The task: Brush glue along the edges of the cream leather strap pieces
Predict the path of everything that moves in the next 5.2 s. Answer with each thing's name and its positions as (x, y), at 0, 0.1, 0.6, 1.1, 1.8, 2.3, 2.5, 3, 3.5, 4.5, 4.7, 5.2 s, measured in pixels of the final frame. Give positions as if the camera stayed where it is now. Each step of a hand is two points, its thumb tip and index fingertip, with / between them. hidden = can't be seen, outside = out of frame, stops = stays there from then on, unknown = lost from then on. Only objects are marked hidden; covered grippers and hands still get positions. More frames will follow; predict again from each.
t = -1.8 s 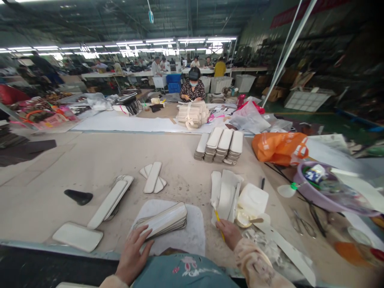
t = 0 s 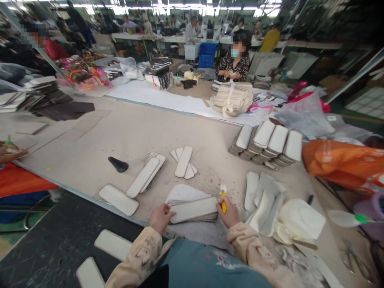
yellow glue brush: (223, 199) (224, 200) (222, 200) (222, 200) (223, 199) (224, 197) (201, 206) (219, 201) (222, 198) (249, 177) (251, 179) (234, 171)
cream leather strap piece: (194, 210) (194, 210) (194, 210) (194, 210) (193, 209) (193, 209) (191, 211) (194, 209) (193, 210) (209, 220) (210, 224) (201, 209)
left hand: (173, 212)/(170, 210) (173, 211)/(170, 209) (172, 212)/(169, 209) (171, 213)/(170, 209) (173, 212)/(170, 209) (173, 212)/(170, 209) (173, 212)/(170, 209) (172, 213)/(170, 209) (170, 212)/(167, 208) (191, 233)/(195, 226) (192, 236)/(195, 229) (192, 209)/(197, 208)
right hand: (219, 204)/(221, 204) (219, 204)/(220, 204) (217, 205)/(220, 205) (218, 204)/(219, 205) (219, 204)/(219, 203) (218, 204)/(218, 204) (203, 216)/(200, 217) (215, 209)/(215, 209) (215, 204)/(219, 201) (235, 187)/(246, 179) (236, 187)/(247, 180) (225, 180)/(233, 175)

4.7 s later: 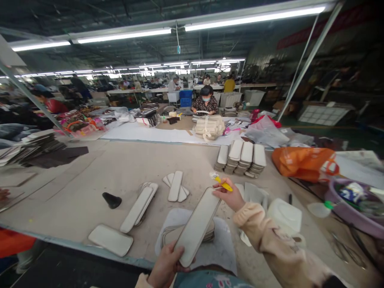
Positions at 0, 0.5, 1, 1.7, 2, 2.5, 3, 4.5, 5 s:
yellow glue brush: (223, 183) (211, 180) (222, 206) (186, 230) (177, 235) (211, 219) (181, 236) (248, 225) (247, 230)
cream leather strap piece: (197, 226) (191, 219) (174, 186) stops
left hand: (185, 245)/(189, 243) (183, 220)/(189, 222) (174, 186)/(171, 188) (173, 254)/(170, 230) (172, 254)/(169, 230) (172, 250)/(169, 231) (173, 251)/(170, 231) (171, 250)/(170, 237) (181, 257)/(183, 246)
right hand: (213, 192)/(221, 185) (205, 188)/(211, 183) (218, 210)/(220, 212) (185, 229)/(186, 236) (176, 234)/(177, 240) (207, 217)/(207, 222) (180, 236)/(179, 240) (249, 241)/(245, 237) (251, 242)/(245, 242)

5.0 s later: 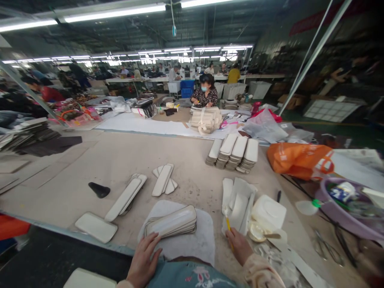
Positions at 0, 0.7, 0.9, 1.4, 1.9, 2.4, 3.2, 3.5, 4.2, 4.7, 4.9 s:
yellow glue brush: (229, 225) (231, 226) (244, 226) (230, 216) (196, 203) stops
cream leather strap piece: (239, 210) (239, 210) (233, 222) (206, 250) (170, 226) (171, 223) stops
left hand: (157, 249)/(161, 238) (164, 254)/(166, 246) (167, 251)/(168, 238) (180, 275)/(184, 260) (149, 233)/(147, 234) (152, 228)/(148, 227) (148, 230)/(148, 223) (149, 229)/(149, 226) stops
right hand: (231, 237)/(225, 237) (234, 238)/(229, 238) (240, 239)/(242, 239) (224, 237)/(233, 228) (195, 214)/(193, 210) (193, 212)/(190, 207) (194, 212)/(192, 208) (194, 211)/(192, 208) (195, 212)/(192, 208) (196, 212)/(192, 208) (192, 211)/(190, 208)

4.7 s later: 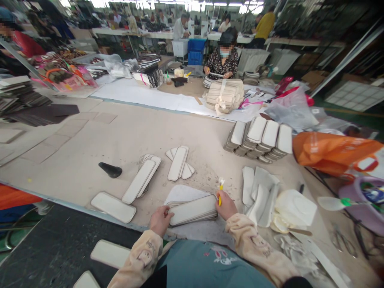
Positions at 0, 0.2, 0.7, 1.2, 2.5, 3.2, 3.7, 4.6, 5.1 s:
yellow glue brush: (220, 192) (221, 192) (198, 201) (220, 195) (351, 203) (382, 224) (296, 189) (259, 202) (237, 212)
cream leather strap piece: (193, 210) (193, 209) (190, 211) (193, 211) (256, 245) (272, 265) (243, 236) (177, 162) (176, 163)
left hand: (171, 213)/(169, 210) (171, 213)/(170, 210) (171, 212)/(171, 208) (171, 214)/(171, 210) (245, 283)/(236, 258) (292, 287)/(281, 270) (255, 250)/(253, 239) (176, 161)/(175, 164) (179, 228)/(177, 201)
right hand: (220, 202)/(217, 197) (218, 201)/(215, 198) (199, 210)/(198, 211) (216, 203)/(218, 201) (328, 218)/(342, 207) (353, 245)/(365, 225) (276, 203)/(291, 195) (251, 208)/(257, 208) (242, 213)/(237, 217)

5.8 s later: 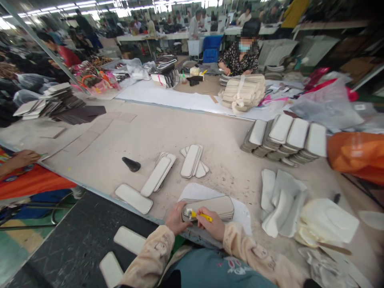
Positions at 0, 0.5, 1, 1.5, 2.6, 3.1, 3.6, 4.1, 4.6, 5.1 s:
yellow glue brush: (198, 214) (234, 209) (201, 217) (241, 213) (287, 220) (280, 219) (348, 242) (332, 231) (246, 193) (240, 190)
cream leather strap piece: hidden hidden hidden hidden (301, 210) (301, 210) (355, 230) (269, 266) (212, 212) (208, 208)
left hand: (189, 225)/(187, 203) (189, 222)/(187, 204) (190, 222)/(188, 204) (189, 221)/(188, 204) (191, 216)/(183, 197) unknown
right hand: (198, 215)/(197, 219) (233, 207)/(230, 209) (202, 217)/(200, 220) (240, 211)/(237, 214) (281, 230)/(275, 225) (286, 233)/(282, 234) (330, 263)/(343, 271) (324, 258)/(338, 249) (240, 206)/(242, 205) (234, 202)/(234, 199)

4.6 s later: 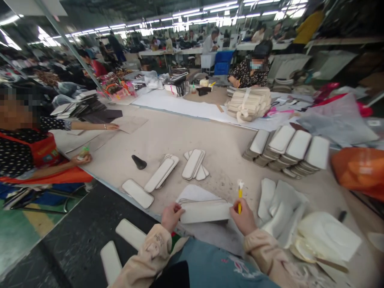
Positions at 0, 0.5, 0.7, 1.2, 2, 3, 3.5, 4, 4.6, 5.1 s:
yellow glue brush: (240, 197) (235, 194) (234, 194) (233, 194) (234, 196) (234, 194) (203, 191) (235, 198) (231, 196) (319, 169)
cream leather strap piece: (206, 211) (203, 208) (202, 208) (201, 209) (202, 208) (202, 208) (201, 209) (204, 210) (203, 210) (251, 214)
left hand: (183, 210)/(181, 210) (182, 206)/(182, 206) (182, 206)/(181, 207) (182, 207)/(181, 206) (180, 211)/(182, 205) (181, 210)/(182, 205) (182, 210)/(183, 205) (181, 209)/(182, 203) (181, 211)/(181, 198) (218, 208)/(227, 208)
right hand: (233, 208)/(235, 208) (229, 205)/(229, 203) (229, 205)/(228, 203) (228, 205)/(227, 203) (228, 206)/(228, 204) (229, 206)/(227, 203) (197, 208)/(199, 202) (228, 204)/(229, 203) (225, 207)/(230, 205) (309, 198)/(327, 180)

